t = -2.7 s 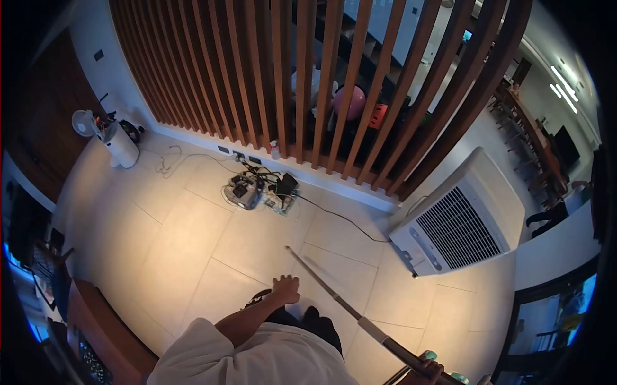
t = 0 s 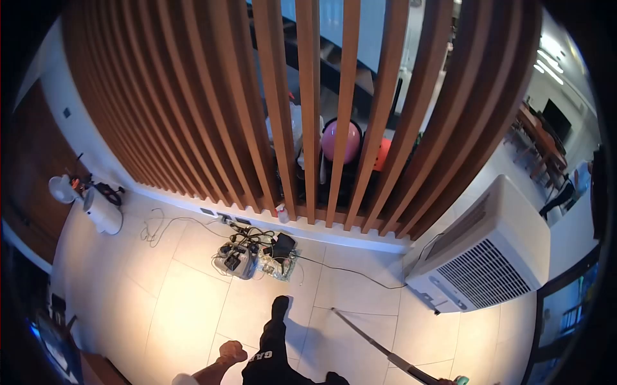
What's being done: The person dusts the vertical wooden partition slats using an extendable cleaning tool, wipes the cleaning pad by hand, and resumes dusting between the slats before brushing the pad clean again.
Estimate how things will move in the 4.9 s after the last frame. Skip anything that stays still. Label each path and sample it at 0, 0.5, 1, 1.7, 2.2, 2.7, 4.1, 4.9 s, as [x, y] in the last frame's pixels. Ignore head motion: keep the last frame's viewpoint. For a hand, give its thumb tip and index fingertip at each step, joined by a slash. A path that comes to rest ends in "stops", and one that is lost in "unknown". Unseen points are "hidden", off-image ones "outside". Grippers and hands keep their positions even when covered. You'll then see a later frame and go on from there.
grey extendable flat mop: [405, 367] outside outside outside hidden hidden hidden hidden

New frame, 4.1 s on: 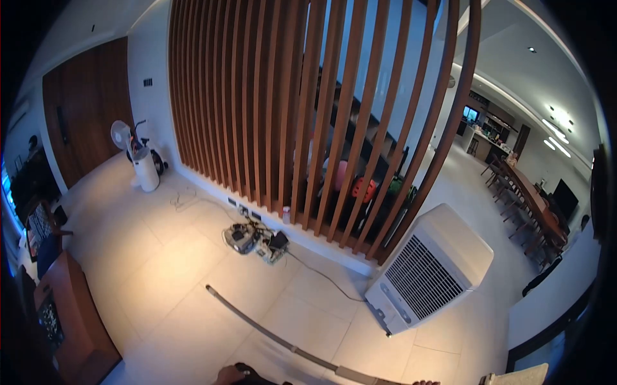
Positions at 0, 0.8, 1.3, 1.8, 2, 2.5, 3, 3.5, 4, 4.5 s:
grey extendable flat mop: hidden hidden hidden hidden [280, 81] [282, 47] [287, 32] [288, 27] [292, 24] [293, 26]

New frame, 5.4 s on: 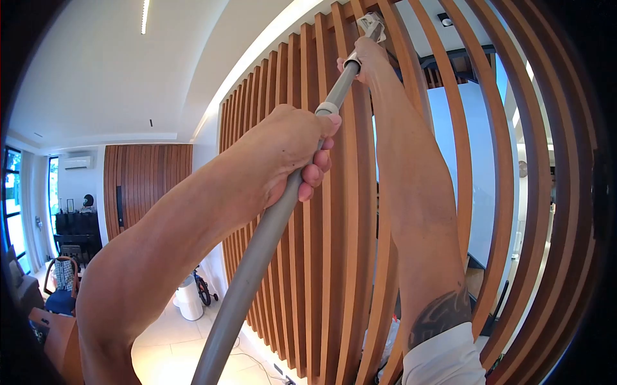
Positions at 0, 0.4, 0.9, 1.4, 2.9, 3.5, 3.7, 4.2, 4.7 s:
grey extendable flat mop: [333, 101] [335, 104] [317, 112] [317, 128] [315, 142] [327, 164] [328, 142] [319, 148] [309, 167]
left hand: [331, 120]/[323, 144] [334, 128]/[326, 154] [304, 151]/[294, 182] [332, 102]/[327, 135] [325, 105]/[327, 126] [335, 126]/[336, 150] [328, 129]/[331, 159] [311, 153]/[310, 184] [295, 175]/[293, 209]
right hand: [355, 45]/[356, 49] [358, 51]/[358, 53] [347, 58]/[348, 59] [345, 64]/[345, 67] [348, 58]/[352, 61] [355, 69]/[359, 71] [351, 74]/[355, 76] [341, 88]/[345, 90] [337, 99]/[346, 100]

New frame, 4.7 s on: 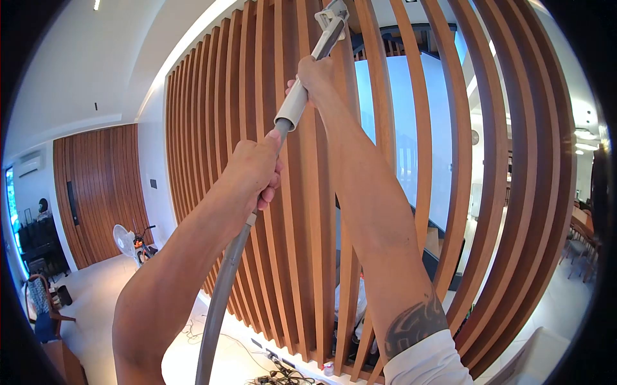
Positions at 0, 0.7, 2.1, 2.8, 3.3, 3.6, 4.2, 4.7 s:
grey extendable flat mop: [283, 125] [283, 151] [276, 266] [285, 316] [292, 342] [301, 357] [303, 368] [316, 353]
left hand: [277, 131]/[276, 166] [271, 162]/[271, 204] [260, 293]/[263, 328] [264, 343]/[265, 367] [273, 368]/outside [280, 384]/outside outside outside
right hand: [307, 61]/[315, 63] [311, 74]/[318, 75] [314, 163]/[338, 148] [318, 233]/[341, 218] [321, 277]/[343, 259] [327, 305]/[351, 287] [324, 325]/[344, 307] [362, 246]/[357, 250]

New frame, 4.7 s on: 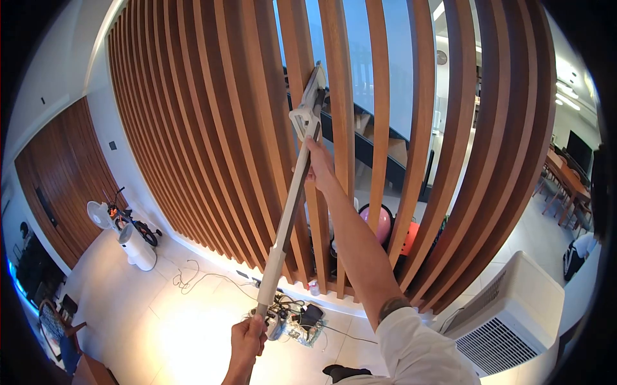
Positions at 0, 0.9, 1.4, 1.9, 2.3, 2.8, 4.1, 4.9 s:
grey extendable flat mop: [278, 252] [293, 208] [282, 205] [285, 206] [283, 216] [285, 229] [286, 258] [289, 273]
left hand: [258, 314]/[266, 332] [299, 213]/[299, 226] [280, 202]/[282, 232] [279, 215]/[283, 239] [275, 229]/[278, 252] [276, 243]/[277, 265] [277, 272]/[272, 289] [282, 286]/[275, 301]
right hand: [310, 140]/[306, 146] [310, 136]/[316, 131] [305, 137]/[307, 135] [300, 151]/[308, 149] [298, 170]/[308, 168] [300, 186]/[308, 184] [301, 227]/[308, 226] [303, 246]/[309, 246]

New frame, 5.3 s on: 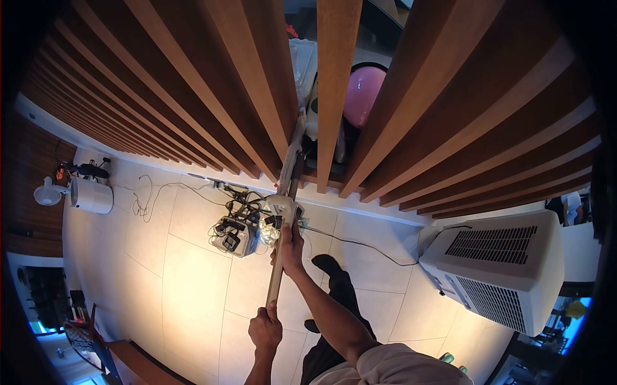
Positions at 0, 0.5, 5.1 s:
right hand: [285, 226]/[291, 216] [286, 238]/[288, 231] unknown

